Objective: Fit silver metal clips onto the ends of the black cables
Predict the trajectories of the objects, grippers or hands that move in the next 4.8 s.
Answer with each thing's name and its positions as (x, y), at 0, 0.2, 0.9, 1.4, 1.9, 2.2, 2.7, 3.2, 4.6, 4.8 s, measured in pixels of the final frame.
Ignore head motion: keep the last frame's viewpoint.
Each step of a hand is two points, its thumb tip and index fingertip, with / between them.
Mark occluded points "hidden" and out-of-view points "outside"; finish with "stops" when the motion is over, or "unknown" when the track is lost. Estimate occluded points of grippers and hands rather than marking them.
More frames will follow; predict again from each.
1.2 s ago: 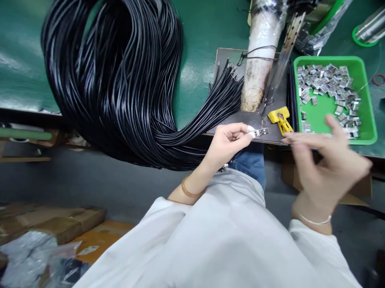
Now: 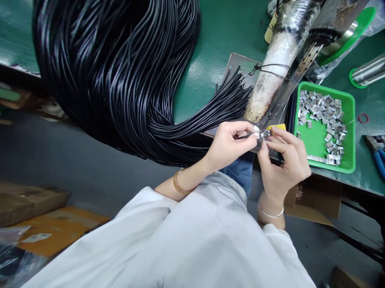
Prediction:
black cable: (243, 137) (243, 136) (244, 155) (241, 139) (241, 135) (241, 135) (244, 149) hidden hidden hidden
silver metal clip: (266, 134) (264, 135) (268, 156) (264, 139) (265, 132) (265, 132) (266, 150) hidden hidden hidden
thin solder wire: (264, 141) (265, 142) (278, 135) (282, 129) (276, 122) (280, 124) (278, 135) (282, 151) (272, 129) (274, 129)
left hand: (260, 135)/(258, 141) (258, 137)/(256, 142) (262, 163)/(262, 161) (262, 140)/(257, 143) (263, 135)/(258, 137) (261, 135)/(258, 137) (257, 154)/(255, 158) (231, 119)/(233, 115) (265, 151)/(262, 151) (263, 151)/(260, 153)
right hand: (264, 145)/(264, 143) (262, 148)/(265, 148) (271, 146)/(275, 147) (268, 146)/(273, 146) (264, 141)/(264, 141) (263, 145)/(268, 145) (289, 148)/(294, 149) (272, 164)/(279, 161) (267, 147)/(268, 146) (265, 148)/(265, 148)

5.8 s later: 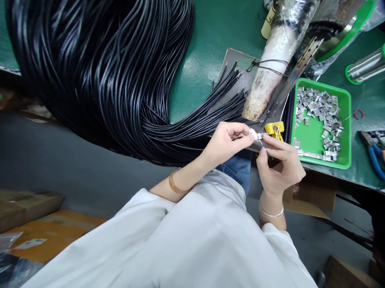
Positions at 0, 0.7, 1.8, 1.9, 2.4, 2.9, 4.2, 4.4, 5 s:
thin solder wire: (279, 128) (275, 120) (276, 122) (276, 122) (274, 122) (274, 122) (274, 122) (273, 123) (278, 124)
left hand: (259, 138)/(257, 142) (258, 134)/(259, 134) (257, 135)/(255, 138) (257, 136)/(254, 139) (256, 136)/(255, 137) stops
right hand: (259, 150)/(263, 152) (262, 144)/(266, 144) (261, 143)/(265, 143) (261, 144)/(265, 145) (261, 143)/(263, 144) (260, 143)/(263, 144) (260, 143)/(262, 144) (260, 143)/(263, 144) (260, 146)/(264, 148)

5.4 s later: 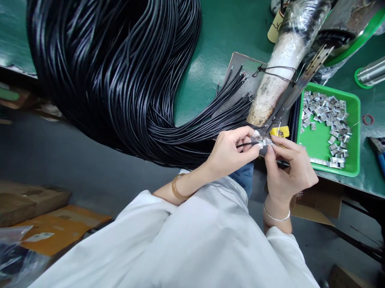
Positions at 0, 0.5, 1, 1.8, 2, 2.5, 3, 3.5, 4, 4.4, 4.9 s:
left hand: (261, 146)/(259, 145) (257, 141)/(258, 144) (259, 140)/(257, 143) (259, 141)/(257, 144) (259, 140)/(257, 143) (259, 140)/(258, 142) (258, 140)/(257, 143) (258, 141)/(262, 142) (258, 144)/(261, 146) (258, 147)/(255, 153) (260, 143)/(259, 146)

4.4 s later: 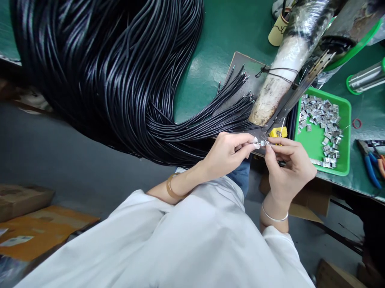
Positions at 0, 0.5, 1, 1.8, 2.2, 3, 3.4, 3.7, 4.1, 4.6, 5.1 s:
black cable: (244, 146) (247, 142) (246, 141) (245, 160) (240, 148) (246, 140) (246, 138) (246, 142) (247, 163) hidden hidden
silver metal clip: (264, 143) (267, 141) (267, 140) (276, 170) (259, 144) (267, 138) (268, 136) (266, 139) (265, 165) hidden hidden
bunch of black cable ends: (228, 110) (228, 110) (228, 110) (228, 110) (228, 110) (228, 110) (228, 110) (228, 110) (228, 110) (222, 114) (219, 76)
thin solder wire: (282, 130) (281, 129) (281, 127) (280, 145) (283, 136) (289, 123) (289, 123) (287, 128) (300, 126) (312, 124) (316, 110)
left hand: (258, 146)/(255, 152) (260, 142)/(259, 145) (261, 141)/(261, 144) (255, 166)/(260, 171) (258, 150)/(257, 151) (263, 139)/(258, 145) (261, 136)/(260, 141) (259, 141)/(257, 146) (258, 166)/(255, 170) (198, 137)/(204, 97) (205, 125)/(194, 125)
right hand: (267, 147)/(268, 148) (266, 146)/(269, 148) (264, 148)/(267, 149) (292, 156)/(297, 159) unknown

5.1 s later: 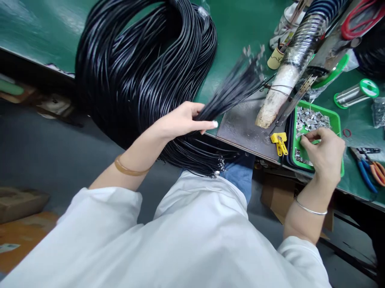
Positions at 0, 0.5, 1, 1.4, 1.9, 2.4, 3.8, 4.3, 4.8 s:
black cable: hidden hidden hidden (234, 120) (252, 150) (251, 148) (250, 150) (250, 150) (249, 143)
bunch of black cable ends: (232, 90) (227, 86) (241, 112) stops
thin solder wire: (309, 120) hidden hidden hidden (304, 133) (280, 133) (274, 135) (274, 134) (281, 136)
left hand: (218, 128)/(208, 128) (219, 105)/(212, 114) (236, 123)/(237, 123) (233, 120)/(232, 124) (266, 158)/(264, 157) (270, 154)/(265, 154) (265, 154)/(263, 155) (269, 151)/(261, 154) (269, 145)/(262, 146)
right hand: (304, 139)/(307, 140) (305, 145)/(308, 145) (305, 148)/(307, 148) (304, 147)/(307, 147) (299, 148)/(306, 152) (271, 151)/(271, 149) (267, 150)/(268, 149) (271, 149)/(270, 149) (275, 152)/(278, 151)

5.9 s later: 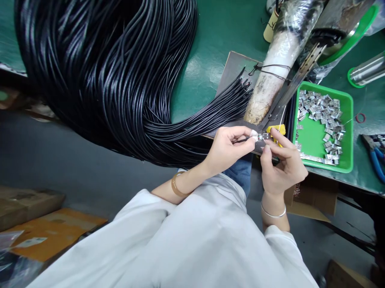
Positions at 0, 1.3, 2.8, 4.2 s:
black cable: (242, 139) (242, 138) (243, 137) (241, 164)
silver metal clip: (265, 136) (264, 137) (265, 133) (254, 171)
left hand: (259, 140)/(258, 142) (258, 139)/(257, 142) (262, 137)/(259, 139) (250, 161)/(252, 160)

